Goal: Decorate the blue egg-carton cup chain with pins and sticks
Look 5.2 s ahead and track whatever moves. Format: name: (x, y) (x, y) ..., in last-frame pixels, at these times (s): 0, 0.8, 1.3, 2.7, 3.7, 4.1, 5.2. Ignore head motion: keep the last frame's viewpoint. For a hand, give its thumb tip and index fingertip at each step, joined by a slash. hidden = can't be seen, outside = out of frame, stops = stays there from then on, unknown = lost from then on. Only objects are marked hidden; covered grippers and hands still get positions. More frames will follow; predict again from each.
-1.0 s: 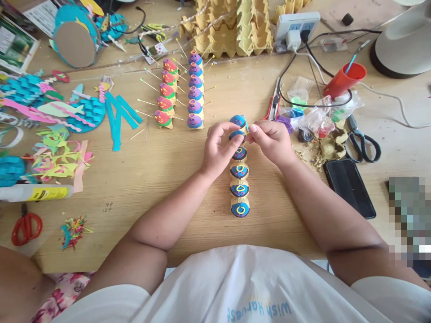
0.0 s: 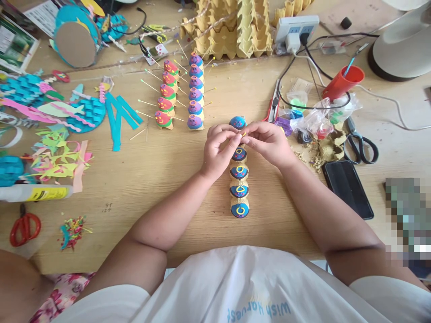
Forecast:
left hand: (240, 136)/(240, 141) (234, 131)/(239, 144) (233, 131)/(239, 137) (230, 130)/(237, 135) (233, 129)/(233, 132) (233, 129)/(233, 133) (236, 129)/(235, 138)
right hand: (241, 144)/(240, 137) (240, 144)/(241, 139) (249, 124)/(248, 141) (246, 129)/(248, 137) (242, 133)/(242, 133) (242, 131)/(245, 135) (242, 131)/(242, 138)

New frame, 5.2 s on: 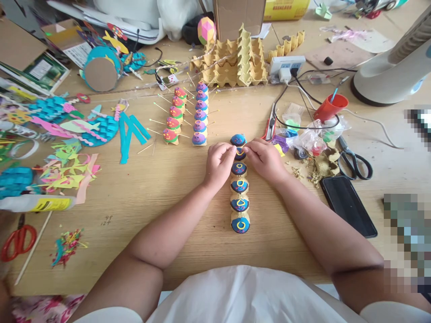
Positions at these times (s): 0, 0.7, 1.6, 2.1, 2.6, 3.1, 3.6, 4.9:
left hand: (236, 145)/(235, 153) (227, 141)/(230, 148) (232, 145)/(233, 149) stops

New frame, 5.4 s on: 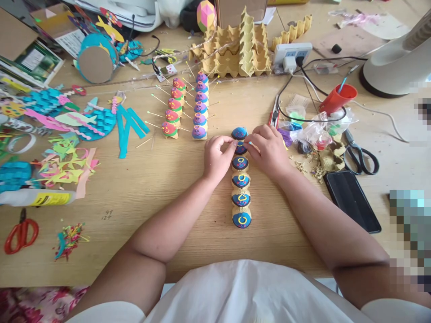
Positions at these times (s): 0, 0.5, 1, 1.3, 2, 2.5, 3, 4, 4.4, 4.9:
left hand: (235, 140)/(234, 144) (233, 139)/(235, 142) (232, 134)/(238, 140) (233, 134)/(239, 141) (235, 136)/(241, 141) (233, 136)/(240, 138) (232, 135)/(238, 138) stops
right hand: (244, 142)/(243, 142) (255, 142)/(246, 141) (254, 143)/(244, 145) (253, 144)/(242, 144) (251, 142)/(240, 140) (247, 145)/(236, 137) (245, 147)/(235, 136) (245, 146)/(235, 137) (247, 144)/(236, 138) (247, 141)/(240, 139)

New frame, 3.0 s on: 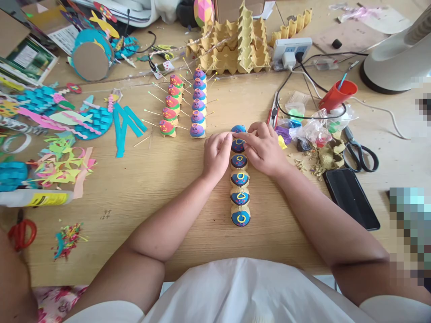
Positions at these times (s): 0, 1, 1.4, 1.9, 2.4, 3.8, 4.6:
right hand: (244, 145)/(233, 133) (244, 143)/(234, 135) (245, 142)/(235, 136) (246, 139)/(239, 137) (251, 134)/(242, 138) stops

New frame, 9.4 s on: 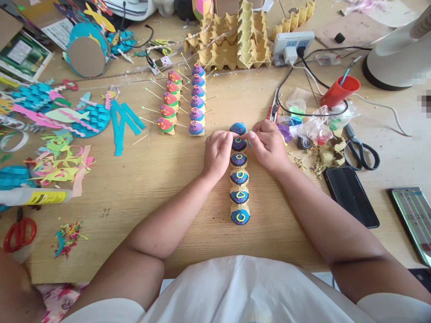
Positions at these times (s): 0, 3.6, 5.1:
left hand: (231, 132)/(238, 137) (225, 129)/(236, 134) (217, 127)/(228, 130)
right hand: (248, 134)/(241, 142) (289, 110)/(272, 113) (268, 155)/(264, 131)

